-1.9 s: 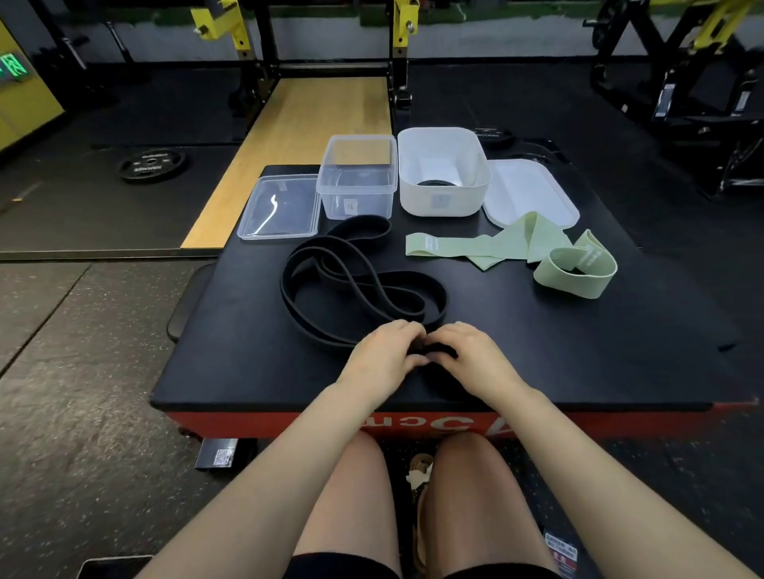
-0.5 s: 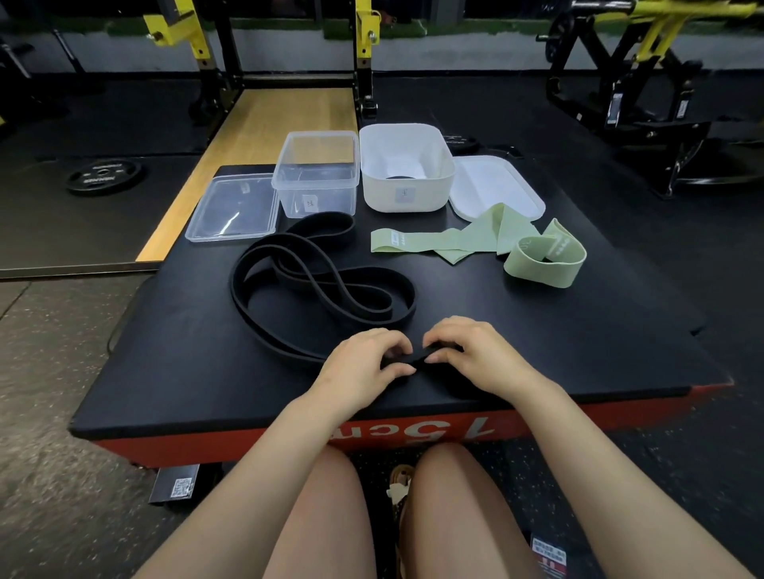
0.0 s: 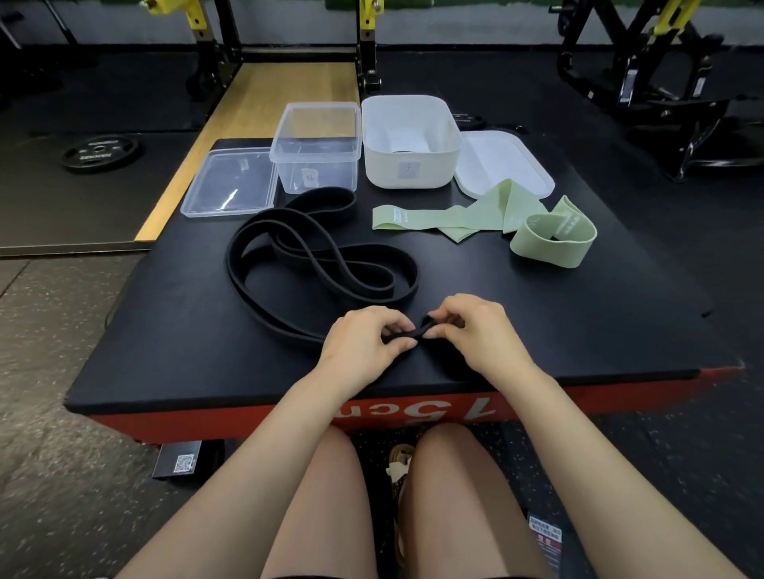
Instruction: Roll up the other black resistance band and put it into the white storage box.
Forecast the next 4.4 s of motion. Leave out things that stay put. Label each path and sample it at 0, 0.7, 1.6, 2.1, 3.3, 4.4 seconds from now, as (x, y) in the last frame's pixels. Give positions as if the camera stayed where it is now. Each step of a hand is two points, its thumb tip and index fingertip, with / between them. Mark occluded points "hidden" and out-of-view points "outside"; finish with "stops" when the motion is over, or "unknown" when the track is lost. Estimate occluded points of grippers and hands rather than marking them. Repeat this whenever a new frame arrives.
left hand: (415, 337)/(413, 323) (407, 349)/(416, 331) (407, 350)/(404, 320) (407, 354)/(398, 347) (393, 341)/(403, 322) (401, 349)/(400, 314)
right hand: (428, 331)/(432, 321) (409, 350)/(414, 317) (404, 354)/(401, 317) (405, 354)/(413, 329) (393, 355)/(414, 328) (405, 351)/(390, 322)

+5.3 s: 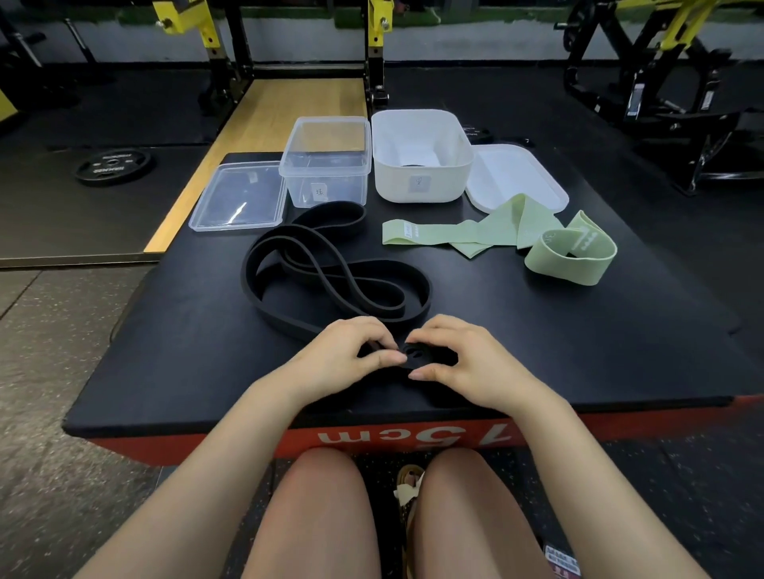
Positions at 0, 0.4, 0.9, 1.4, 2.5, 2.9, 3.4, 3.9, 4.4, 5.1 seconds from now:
left hand: (403, 362)/(398, 358) (407, 354)/(405, 344) (401, 362)/(398, 342) (400, 359)/(396, 341) (408, 371)/(405, 341) (397, 375)/(394, 347) (408, 370)/(396, 328) (422, 359)/(396, 334) (415, 364)/(396, 348) (401, 369)/(393, 325)
right hand: (407, 372)/(399, 339) (407, 370)/(397, 333) (417, 371)/(398, 329) (388, 368)/(416, 337) (397, 391)/(412, 333) (398, 375)/(396, 329) (416, 371)/(391, 326) (401, 379)/(405, 323) (397, 371)/(403, 328) (409, 373)/(386, 322)

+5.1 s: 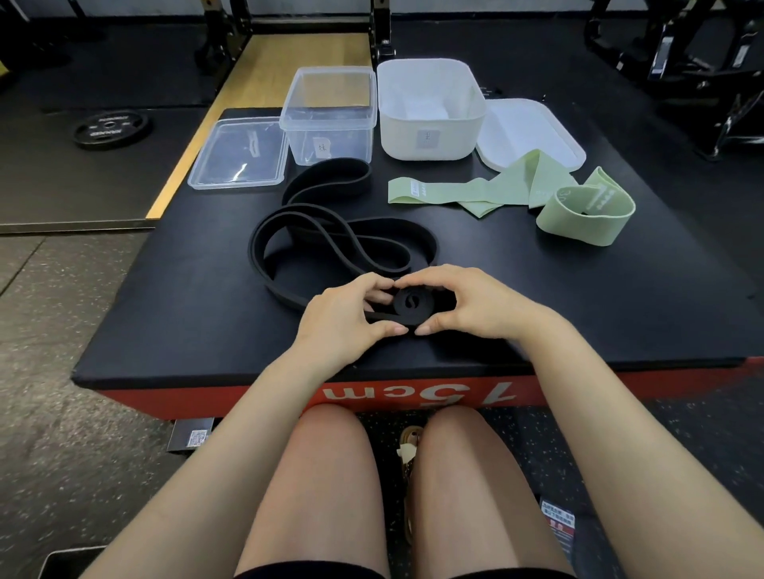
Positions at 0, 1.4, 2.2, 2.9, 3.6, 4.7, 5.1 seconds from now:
left hand: (407, 326)/(398, 283) (405, 312)/(405, 273) (400, 315)/(405, 290) (395, 316)/(402, 282) (393, 318)/(391, 273) (404, 303)/(389, 273) (387, 318)/(389, 281)
right hand: (415, 331)/(391, 280) (417, 326)/(417, 276) (416, 325)/(399, 270) (398, 322)/(414, 269) (412, 321)/(396, 272) (397, 318)/(404, 253) (402, 316)/(399, 262)

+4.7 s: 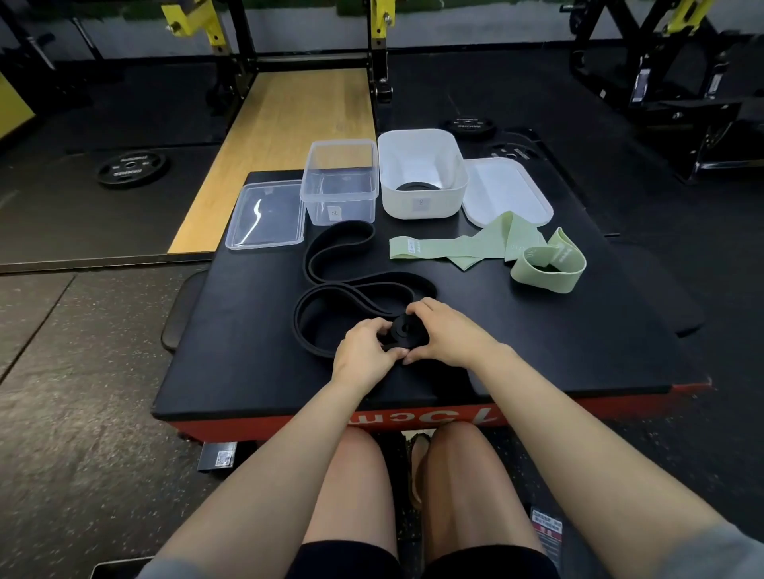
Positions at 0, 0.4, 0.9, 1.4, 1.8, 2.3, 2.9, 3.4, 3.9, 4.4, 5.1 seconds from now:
left hand: (404, 348)/(393, 323) (392, 359)/(392, 329) (410, 365)/(403, 323) (413, 362)/(404, 324) (399, 367)/(403, 329) (413, 370)/(405, 315) (423, 364)/(398, 334) (402, 365)/(399, 318) (411, 362)/(401, 322) (413, 363)/(398, 327) (402, 368)/(397, 316)
right hand: (399, 360)/(403, 306) (403, 359)/(400, 314) (425, 366)/(398, 324) (399, 372)/(410, 316) (402, 368)/(408, 316) (425, 369)/(402, 315) (415, 370)/(413, 316) (423, 367)/(403, 319) (426, 364)/(413, 311) (399, 370)/(412, 316) (419, 360)/(396, 314)

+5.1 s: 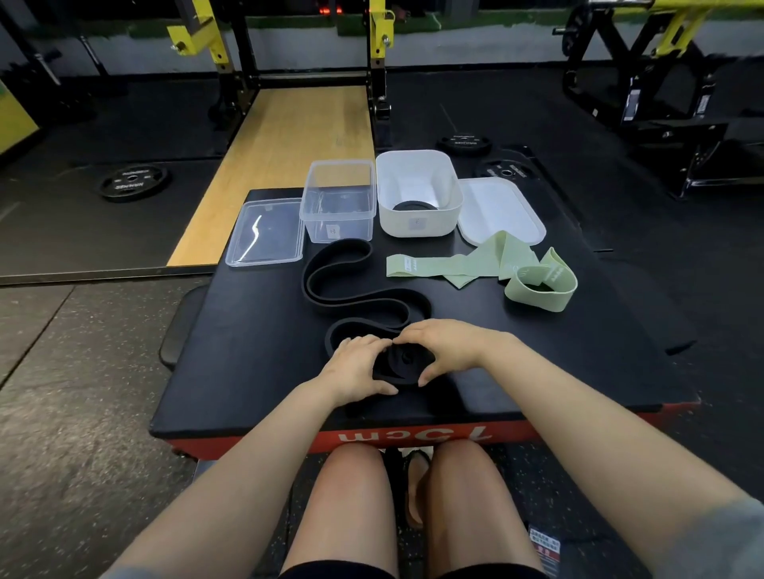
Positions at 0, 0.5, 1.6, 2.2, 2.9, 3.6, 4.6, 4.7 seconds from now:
left hand: (397, 387)/(393, 335) (400, 383)/(390, 340) (398, 379)/(384, 343) (397, 388)/(385, 337) (408, 384)/(387, 349) (416, 385)/(389, 355) (391, 379)/(405, 339) (394, 375)/(406, 342)
right hand: (414, 379)/(392, 333) (395, 394)/(400, 331) (400, 394)/(406, 329) (410, 386)/(385, 337) (415, 387)/(393, 347) (404, 396)/(415, 331) (417, 388)/(403, 326) (420, 387)/(405, 324)

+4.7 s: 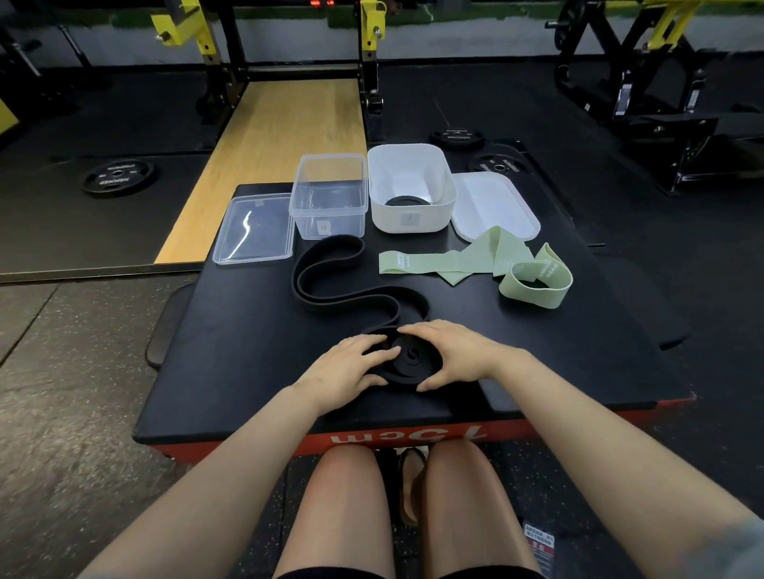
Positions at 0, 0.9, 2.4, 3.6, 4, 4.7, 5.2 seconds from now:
long black resistance band: (366, 302) (367, 300) (358, 300) (349, 310) (347, 311) (360, 314) (356, 316)
left hand: (387, 375)/(399, 341) (389, 369)/(394, 326) (365, 349)/(364, 348) (396, 376)/(388, 333) (389, 382)/(383, 343) (393, 389)/(392, 325) (397, 386)/(384, 325)
right hand: (414, 387)/(398, 323) (410, 383)/(400, 317) (399, 381)/(410, 326) (401, 384)/(421, 314) (397, 386)/(405, 321) (404, 394)/(411, 326) (395, 394)/(410, 320)

